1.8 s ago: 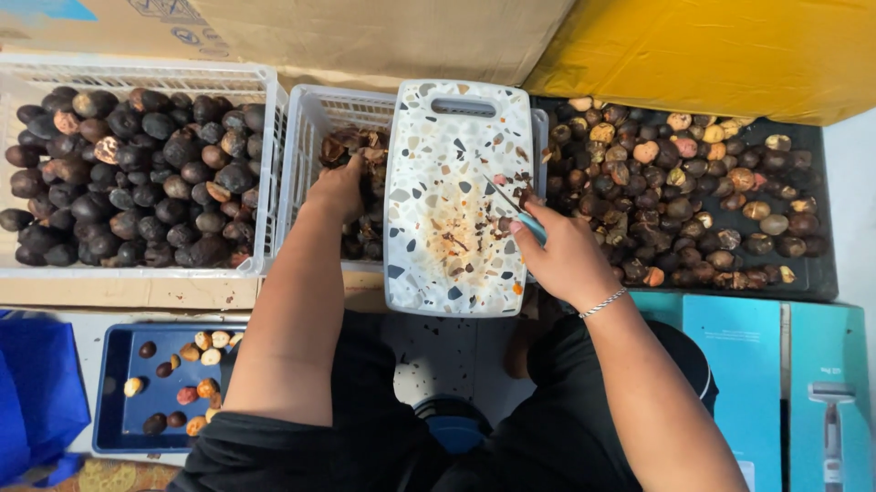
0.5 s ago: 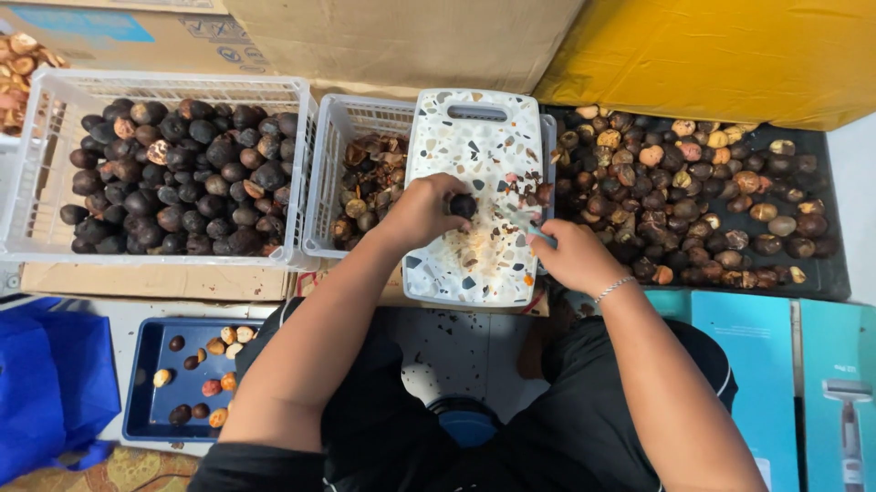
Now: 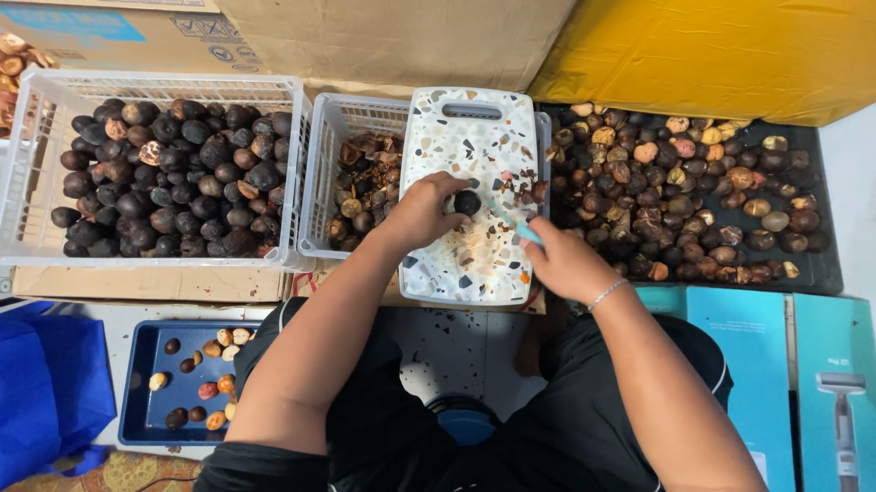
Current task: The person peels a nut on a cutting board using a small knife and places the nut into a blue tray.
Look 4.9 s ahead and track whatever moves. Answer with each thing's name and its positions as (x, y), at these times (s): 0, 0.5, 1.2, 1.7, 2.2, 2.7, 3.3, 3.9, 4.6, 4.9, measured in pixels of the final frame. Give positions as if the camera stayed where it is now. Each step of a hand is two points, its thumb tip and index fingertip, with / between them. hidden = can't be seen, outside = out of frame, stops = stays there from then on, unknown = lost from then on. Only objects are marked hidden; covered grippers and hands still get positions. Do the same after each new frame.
small knife with teal handle: (516, 225) (498, 221) (501, 214) (494, 218) (493, 225) (487, 221) (516, 199) (508, 194) stops
dark round nut: (467, 202) (469, 202) (476, 197) (472, 200) (472, 199) (469, 196) (461, 183) (474, 189) stops
left hand: (468, 221)/(469, 186) (471, 222)/(469, 191) (447, 204)/(436, 188) (465, 209)/(452, 218) (465, 209)/(450, 216) (463, 215)/(451, 200) (452, 194)/(459, 183) (474, 198)/(480, 167) (487, 205)/(481, 171) (479, 207)/(473, 168)
right hand: (529, 253)/(528, 246) (511, 246)/(516, 237) (506, 241)/(524, 227) (499, 243)/(514, 240) (496, 244)/(512, 245) (491, 245)/(501, 255) (510, 216)/(516, 228) (511, 201)/(495, 209) (511, 202)/(495, 180) (512, 202)/(496, 177)

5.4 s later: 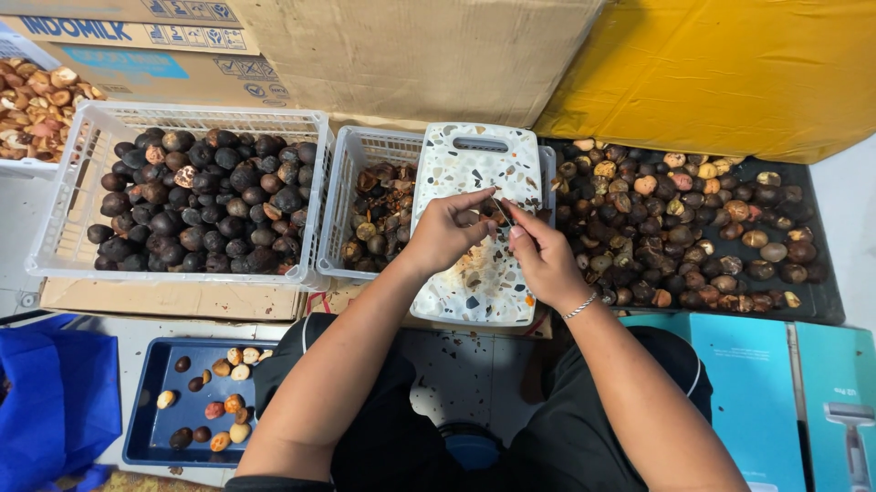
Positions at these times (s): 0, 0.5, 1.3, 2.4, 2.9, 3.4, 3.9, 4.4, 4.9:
small knife with teal handle: (509, 217) (524, 204) (514, 209) (496, 249) (496, 248) (504, 243) (513, 229) (509, 221) (499, 226)
dark round nut: (490, 212) (495, 215) (464, 224) (468, 233) (469, 233) (471, 232) (469, 232) (487, 219) (496, 213)
left hand: (488, 225)/(489, 192) (494, 229)/(498, 192) (460, 243)/(468, 217) (467, 244)/(461, 225) (467, 246)/(458, 227) (471, 245)/(469, 214) (472, 239)/(474, 232) (486, 239)/(481, 209) (497, 232)/(491, 207)
right hand: (518, 231)/(504, 207) (530, 219)/(517, 195) (524, 224)/(515, 204) (514, 275)/(498, 254) (512, 273)/(495, 251) (513, 268)/(501, 242) (522, 254)/(517, 238) (514, 238)/(515, 245) (507, 237)/(505, 198)

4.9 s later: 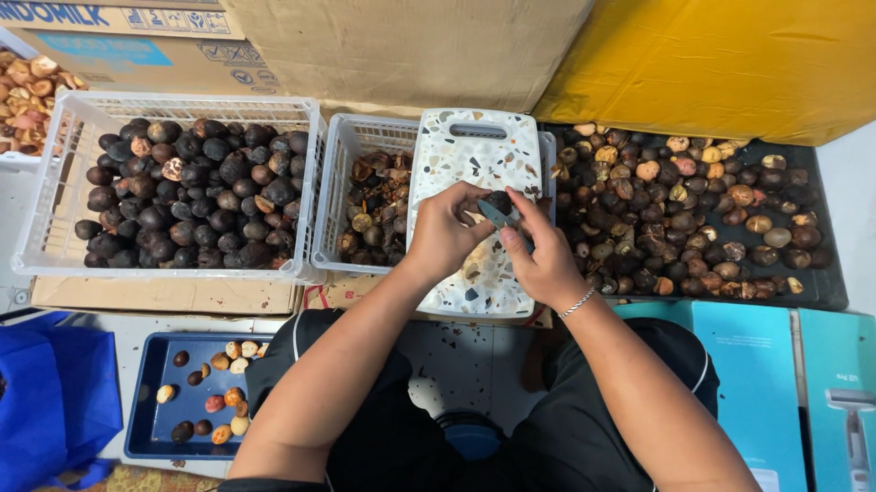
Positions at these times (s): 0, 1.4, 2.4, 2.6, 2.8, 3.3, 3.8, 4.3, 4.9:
small knife with teal handle: (498, 217) (527, 195) (563, 210) (564, 213) (560, 211) stops
dark round nut: (495, 204) (496, 199) (475, 188) (468, 183) (458, 175) (434, 156) (144, 312) (182, 431) (119, 444)
left hand: (496, 223)/(490, 197) (499, 214)/(497, 173) (485, 215)/(499, 184) (504, 221)/(511, 190) (507, 228)/(512, 198) (451, 164)/(435, 142) (119, 296)/(122, 290) (155, 429)/(164, 430) (105, 444)/(113, 447)
right hand: (506, 228)/(505, 187) (533, 207)/(513, 203) (582, 183)/(552, 174) (580, 186)/(552, 176) (577, 186)/(546, 177) (567, 185)/(538, 179) (560, 187)/(533, 188) (561, 184)/(536, 204) (566, 182)/(548, 227)

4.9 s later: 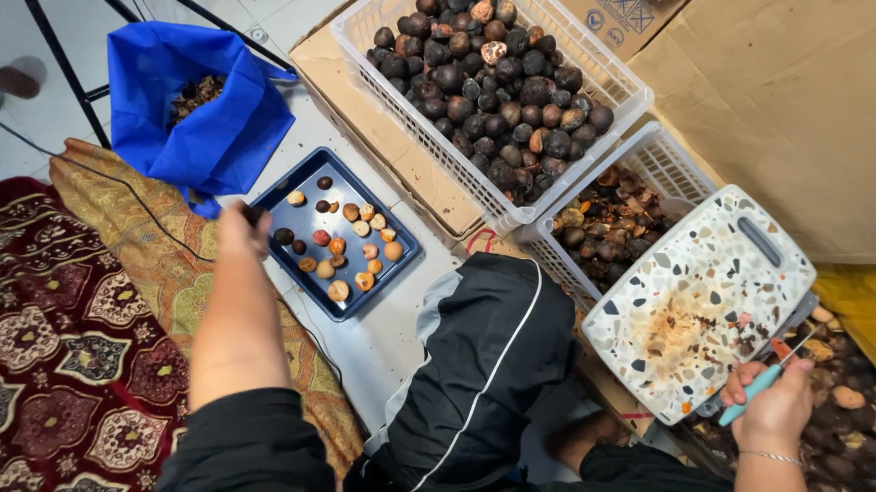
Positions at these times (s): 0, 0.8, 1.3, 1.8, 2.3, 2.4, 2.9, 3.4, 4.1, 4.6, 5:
small knife with teal handle: (769, 373) (785, 391) (752, 361) (762, 354) (708, 361) (698, 373) (750, 364) (748, 368) (733, 359) (722, 380) (710, 362)
brown nut with cracked shell: hidden hidden hidden hidden hidden hidden (701, 317) (703, 325) (700, 328) (684, 310) (689, 313)
left hand: (247, 207)/(243, 212) (552, 154)/(555, 162) (583, 226)/(581, 228) (575, 230)/(573, 217) (580, 232)/(598, 211) (618, 241)/(633, 209) (672, 326)/(707, 307) (698, 233)/(680, 264) (689, 344)/(710, 320) (661, 328)/(684, 299) (673, 329)/(687, 300)
right hand: (810, 361)/(752, 379) (831, 380)/(798, 352) (731, 369)/(778, 358) (742, 368)/(795, 354) (727, 383)/(718, 360) (715, 396)/(713, 378) (737, 376)/(754, 364) (742, 385)/(754, 372) (725, 384)/(717, 376) (716, 396)/(708, 408) (708, 381)/(700, 396)

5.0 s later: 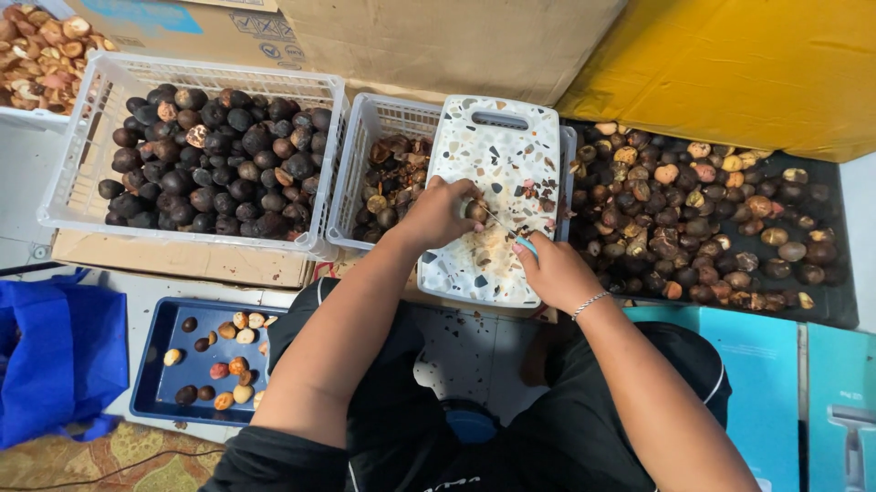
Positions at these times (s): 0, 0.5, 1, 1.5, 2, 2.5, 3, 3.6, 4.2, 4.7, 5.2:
small knife with teal handle: (513, 235) (510, 233) (508, 229) (505, 230) (497, 222) (485, 213) (506, 210) stops
brown nut with cracked shell: (476, 210) (478, 207) (479, 207) (477, 208) (473, 205) (464, 199) (480, 199) (482, 196) (487, 199) stops
left hand: (481, 229)/(477, 200) (482, 228)/(472, 200) (484, 228)/(473, 199) (478, 226)/(461, 209) (467, 210)/(462, 211) (458, 206)/(457, 208) (468, 206)/(465, 204) (480, 212)/(469, 196) (492, 205)/(482, 199) stops
right hand: (518, 251)/(530, 264) (517, 247)/(525, 261) (513, 246)/(525, 257) (510, 246)/(521, 257) (497, 236)/(509, 253) (483, 230)/(501, 247) (507, 221)/(518, 242) stops

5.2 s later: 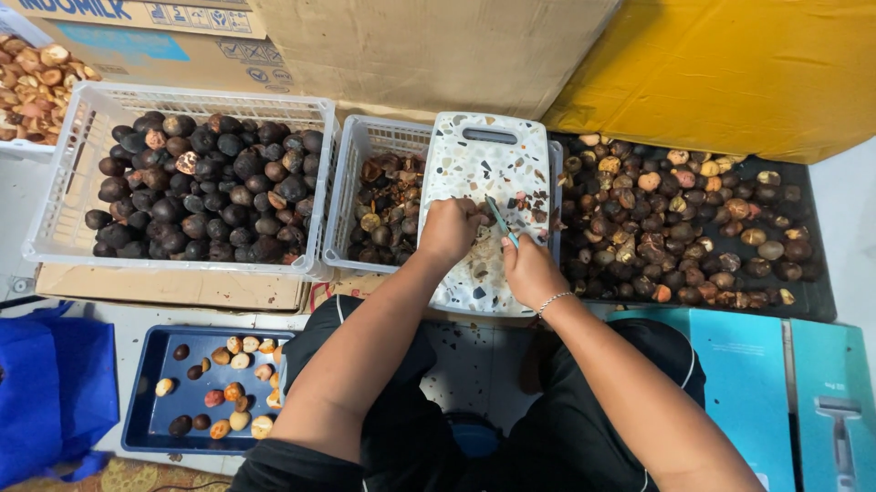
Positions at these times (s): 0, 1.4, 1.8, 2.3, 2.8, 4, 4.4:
small knife with teal handle: (504, 224) (501, 227) (504, 232) (500, 235) (501, 235) (522, 206) (526, 213)
left hand: (481, 218)/(478, 216) (472, 220)/(475, 219) (422, 194)/(409, 185) (438, 211)/(419, 204) (481, 231)/(464, 212) (384, 227)/(384, 213) (380, 248)/(378, 229)
right hand: (504, 239)/(513, 258) (498, 242)/(510, 259) (500, 245)/(511, 260) (498, 248)/(511, 262) (505, 248)/(514, 267) (526, 224)/(529, 251) (526, 225)/(531, 252)

